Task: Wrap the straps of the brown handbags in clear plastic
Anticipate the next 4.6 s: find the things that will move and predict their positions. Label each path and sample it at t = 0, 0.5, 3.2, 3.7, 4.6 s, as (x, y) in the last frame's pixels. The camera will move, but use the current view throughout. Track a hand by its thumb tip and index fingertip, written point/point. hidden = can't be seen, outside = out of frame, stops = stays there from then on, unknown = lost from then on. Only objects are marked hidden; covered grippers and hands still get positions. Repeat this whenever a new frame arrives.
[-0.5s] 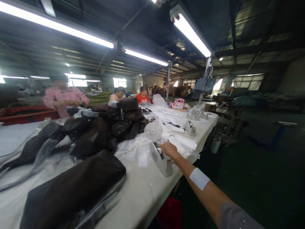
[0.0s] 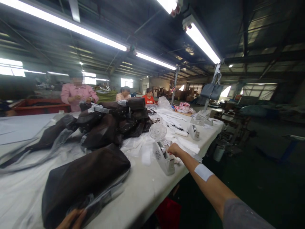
brown handbag with plastic-sleeved strap: hidden (84, 181) (92, 176) (97, 169) (103, 168)
pale paper strip: hidden hidden (160, 159) (120, 227) (111, 203)
right hand: (167, 151)/(169, 153) (172, 176)/(175, 182) (160, 158)/(161, 157) (123, 223)/(121, 218) (106, 195)/(106, 194)

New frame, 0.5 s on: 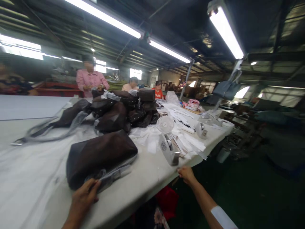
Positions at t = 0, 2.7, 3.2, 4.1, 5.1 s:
brown handbag with plastic-sleeved strap: (102, 157) (107, 154) (113, 149) (117, 149) (117, 151)
pale paper strip: hidden (169, 151) (130, 199) (123, 179) (125, 186)
left hand: (102, 183)/(100, 184) (105, 180)/(103, 181) (109, 165)/(106, 168) (115, 164)/(112, 164) (117, 169)/(115, 169)
right hand: (178, 168)/(181, 174) (169, 149)/(169, 149) (132, 197)/(131, 193) (120, 172)/(119, 170) (122, 178)/(122, 172)

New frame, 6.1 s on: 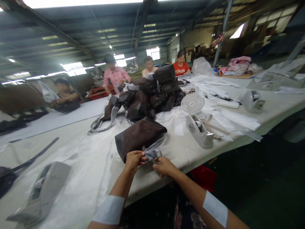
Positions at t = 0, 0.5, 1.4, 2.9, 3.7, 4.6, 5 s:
pale paper strip: (155, 167) (155, 171) (156, 171) (154, 173) (149, 175) (146, 162) (146, 158)
left hand: (145, 153)/(144, 153) (146, 159)/(146, 156) (146, 160)/(148, 158) (146, 161)/(147, 159) (146, 160)/(146, 163) (147, 163)/(146, 165) (145, 163)/(147, 160)
right hand: (155, 167)/(154, 167) (145, 155)/(144, 155) (162, 179)/(160, 175) (143, 155)/(145, 156) (151, 174)/(153, 174) (146, 158)/(144, 153) (146, 157)/(146, 158)

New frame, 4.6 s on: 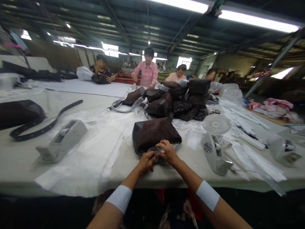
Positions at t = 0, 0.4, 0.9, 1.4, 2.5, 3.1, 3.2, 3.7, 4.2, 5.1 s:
brown handbag with plastic-sleeved strap: (156, 134) (157, 134) (156, 134) (156, 135) (158, 136) (161, 139) (161, 139) (161, 140) (161, 140) (166, 138)
pale paper strip: (156, 157) (157, 154) (157, 158) (154, 161) (161, 159) (167, 160) (167, 160) (169, 160) (170, 161) (172, 153)
left hand: (157, 158)/(155, 161) (155, 158)/(157, 156) (155, 158)/(157, 158) (155, 161)/(157, 158) (161, 161)/(161, 158) (171, 165)/(168, 160) (171, 165)/(168, 160) (171, 166)/(170, 161) (173, 164)/(171, 161) (174, 151)/(170, 152)
right hand: (157, 153)/(156, 148) (157, 153)/(157, 154) (158, 156)/(156, 158) (160, 165)/(155, 158) (165, 167)/(163, 158) (170, 164)/(169, 155) (170, 164)/(169, 155) (173, 167)/(172, 158) (173, 167)/(175, 157) (175, 159)/(185, 147)

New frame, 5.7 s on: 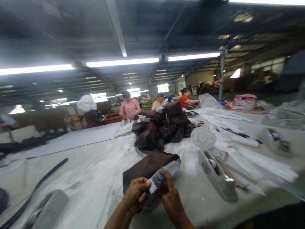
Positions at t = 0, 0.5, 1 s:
brown handbag with plastic-sleeved strap: (150, 172) (146, 174) (144, 177)
pale paper strip: (152, 186) (146, 187) (143, 196)
left hand: (151, 181)/(149, 187) (146, 181)/(146, 185) (141, 190)/(146, 196)
right hand: (162, 193)/(163, 169) (155, 186)/(159, 170) (150, 191)/(157, 173)

